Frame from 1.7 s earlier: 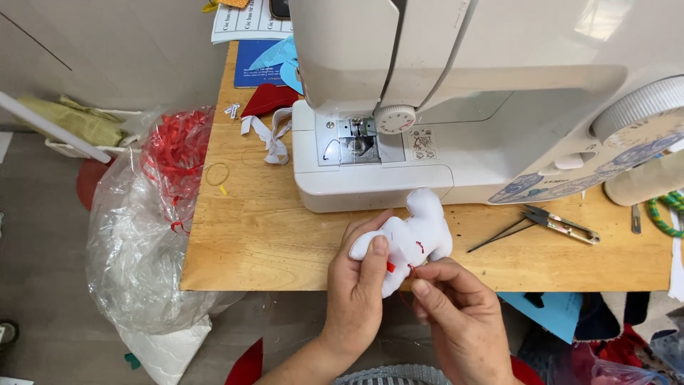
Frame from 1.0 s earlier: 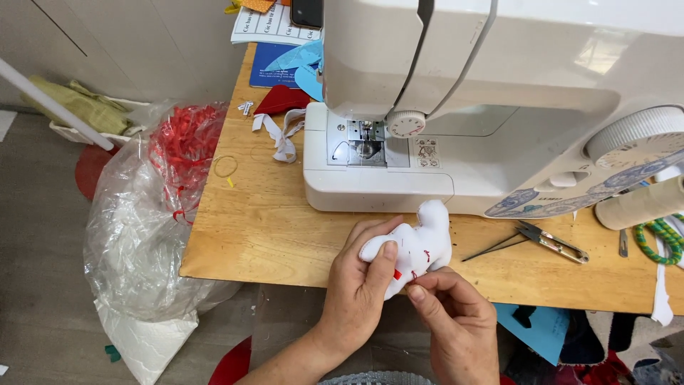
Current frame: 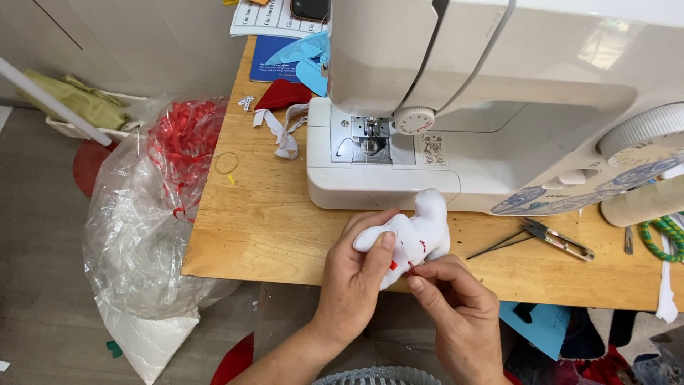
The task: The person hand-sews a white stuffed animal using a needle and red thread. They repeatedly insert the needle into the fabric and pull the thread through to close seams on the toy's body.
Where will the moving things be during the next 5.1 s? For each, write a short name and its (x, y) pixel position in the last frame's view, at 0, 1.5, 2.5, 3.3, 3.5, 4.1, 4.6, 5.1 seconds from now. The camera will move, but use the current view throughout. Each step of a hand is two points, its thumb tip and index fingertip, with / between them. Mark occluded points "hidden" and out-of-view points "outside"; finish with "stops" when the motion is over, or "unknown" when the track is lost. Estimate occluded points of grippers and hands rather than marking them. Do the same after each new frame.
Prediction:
white stuffed bunny toy: (409, 240) (414, 239) (417, 285) (433, 306) (435, 310) (435, 302) (441, 283) (439, 278)
sewing needle with red thread: (409, 264) (410, 262) (423, 257) (539, 218) (586, 204) (511, 256) (448, 298) (443, 297)
left hand: (389, 236)/(398, 213) (394, 232)/(403, 212) (409, 260)/(417, 258) (419, 281)/(438, 271) (420, 283)/(441, 275) (419, 278)/(437, 268) (418, 274)/(436, 245) (417, 276)/(433, 241)
right hand: (413, 284)/(414, 274) (414, 285)/(414, 275) (426, 254)/(428, 259) (565, 205)/(555, 204) (605, 199)/(595, 196) (505, 301)/(517, 304) (471, 315)/(456, 299) (470, 314)/(450, 295)

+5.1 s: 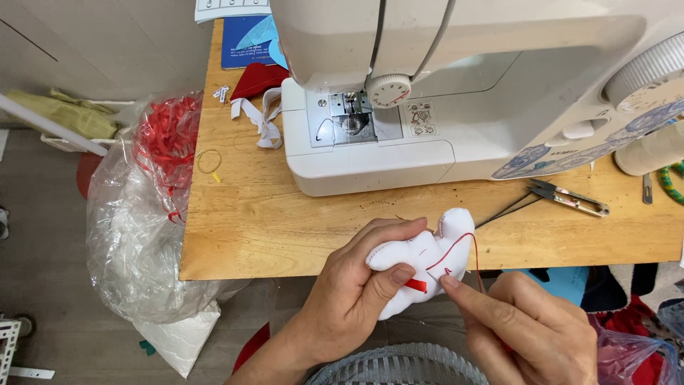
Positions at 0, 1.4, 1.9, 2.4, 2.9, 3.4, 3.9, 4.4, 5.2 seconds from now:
white stuffed bunny toy: (430, 265) (432, 260) (434, 259) (433, 251) (431, 263) (432, 283) (434, 294) (440, 299) (432, 295)
sewing needle with red thread: (439, 281) (439, 280) (439, 278) (430, 260) (420, 253) (429, 258) (481, 195) (572, 175) (454, 293)
left hand: (406, 267)/(422, 225) (402, 258)/(417, 219) (409, 263)/(421, 220) (424, 275)/(427, 220) (412, 267)/(414, 208) (420, 282)/(402, 246) (417, 289)/(405, 249) (422, 295)/(412, 255) (416, 281)/(407, 257)
right hand: (470, 296)/(446, 279) (447, 303)/(449, 287) (442, 302)/(447, 289) (442, 296)/(454, 283) (459, 269)/(457, 232) (436, 260)/(431, 250) (499, 180)/(496, 182) (585, 171)/(592, 165) (486, 291)/(464, 281)

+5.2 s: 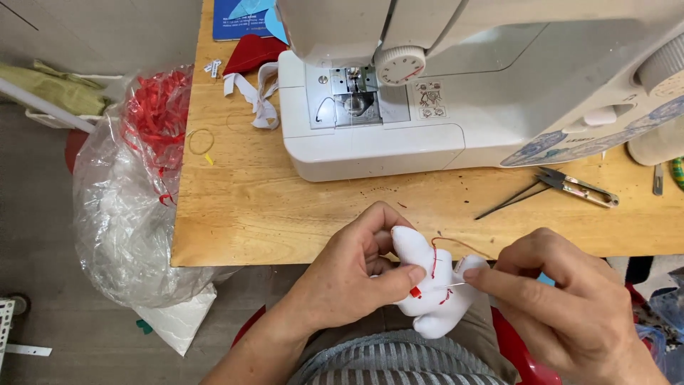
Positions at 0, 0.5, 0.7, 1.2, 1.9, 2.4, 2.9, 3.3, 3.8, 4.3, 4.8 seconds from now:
white stuffed bunny toy: (436, 286) (437, 285) (437, 284) (436, 281) (436, 281) (435, 279) (438, 279) (437, 278) (437, 279) (435, 276) (434, 268)
sewing needle with red thread: (460, 284) (461, 278) (461, 277) (455, 276) (456, 276) (455, 277) (455, 278) (457, 278) (455, 278) (449, 274) (449, 267)
right hand: (494, 283)/(471, 272) (498, 283)/(474, 271) (500, 281)/(474, 272) (487, 284)/(463, 273) (491, 283)/(465, 275) (497, 282)/(467, 278) (488, 285)/(464, 279) (498, 286)/(468, 279) (481, 283)/(461, 278) (473, 283)/(454, 274) (462, 276)/(460, 263)

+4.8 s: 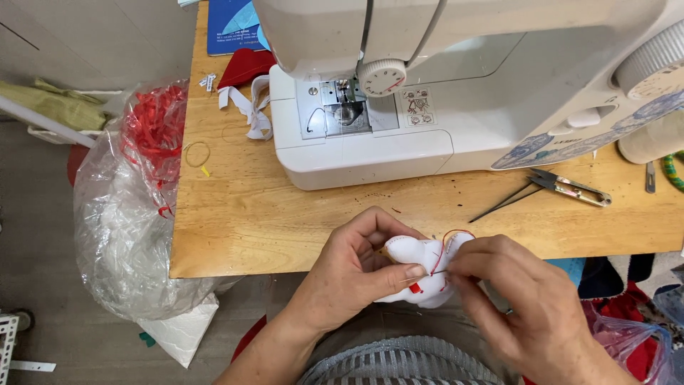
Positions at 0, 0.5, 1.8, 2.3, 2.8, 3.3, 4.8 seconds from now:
white stuffed bunny toy: (426, 273) (424, 246) (432, 262) (430, 276) (419, 280) (397, 269) (396, 248)
sewing needle with red thread: (441, 272) hidden (431, 250) (429, 266) (434, 238) (438, 214) (442, 247)
left hand: (423, 274)/(412, 244) (425, 259)/(416, 231) (420, 267)/(409, 241) (419, 282)/(407, 265) (407, 272)/(400, 254) (376, 254)/(375, 229) (386, 207)/(394, 192)
right hand: (454, 280)/(452, 268) (446, 266)/(423, 268) (472, 310)/(481, 305) (459, 305)/(466, 298) (435, 253)/(431, 247) (459, 228)/(433, 213) (437, 254)/(427, 256)

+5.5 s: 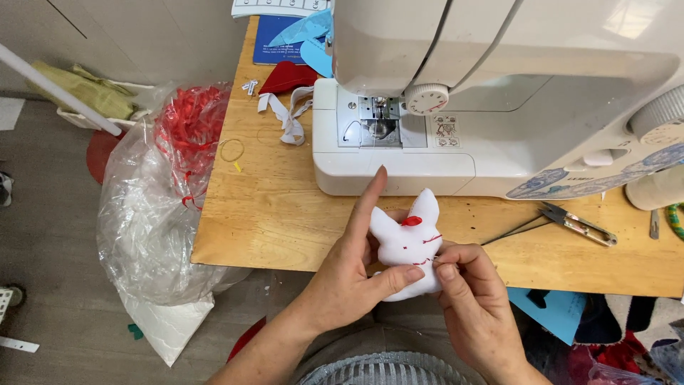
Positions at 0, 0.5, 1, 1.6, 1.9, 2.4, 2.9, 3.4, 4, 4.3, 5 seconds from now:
white stuffed bunny toy: (409, 251) (411, 256) (414, 263) (418, 266) (419, 267) (418, 266) (418, 263) stops
sewing needle with red thread: (439, 258) (616, 251) (554, 268) (495, 285) (449, 276) (447, 273) stops
left hand: (418, 275)/(385, 173) (415, 280)/(421, 221) (412, 294)/(428, 233) (418, 299)/(428, 232) (422, 302)/(432, 233) (422, 300)/(431, 234) (428, 299)/(428, 234) (431, 300)/(427, 240) (431, 299)/(424, 241) (434, 301)/(426, 242) (434, 301)/(420, 241)
right hand: (448, 270)/(441, 268) (600, 255)/(600, 249) (600, 231)/(599, 223) (519, 276)/(510, 268) (486, 283)/(468, 272) (477, 287)/(461, 275) (462, 289)/(452, 279) (468, 287)/(455, 281) (467, 288)/(456, 277) stops

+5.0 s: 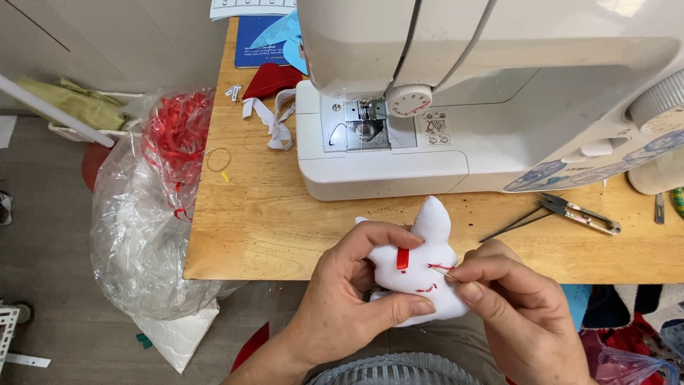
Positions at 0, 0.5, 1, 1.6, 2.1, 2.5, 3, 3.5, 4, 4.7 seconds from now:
sewing needle with red thread: (444, 274) (446, 274) (441, 271) (444, 275) (430, 264) (435, 259) (430, 254) (436, 244) stops
left hand: (430, 309)/(412, 247) (435, 309)/(418, 249) (427, 304)/(408, 244) (432, 307)/(414, 249) (431, 303)/(401, 244) (435, 296)/(401, 240) (436, 304)/(417, 248) (441, 303)/(428, 233) (439, 286)/(426, 240) (436, 296)/(416, 231)
right hand: (467, 291)/(456, 277) (464, 289)/(458, 281) (464, 292)/(452, 276) (462, 291)/(454, 279) (445, 287)/(454, 279) (454, 289)/(462, 281) (449, 290)/(457, 276) (441, 257)/(452, 267) (448, 268)/(453, 277) (443, 282)/(450, 266)

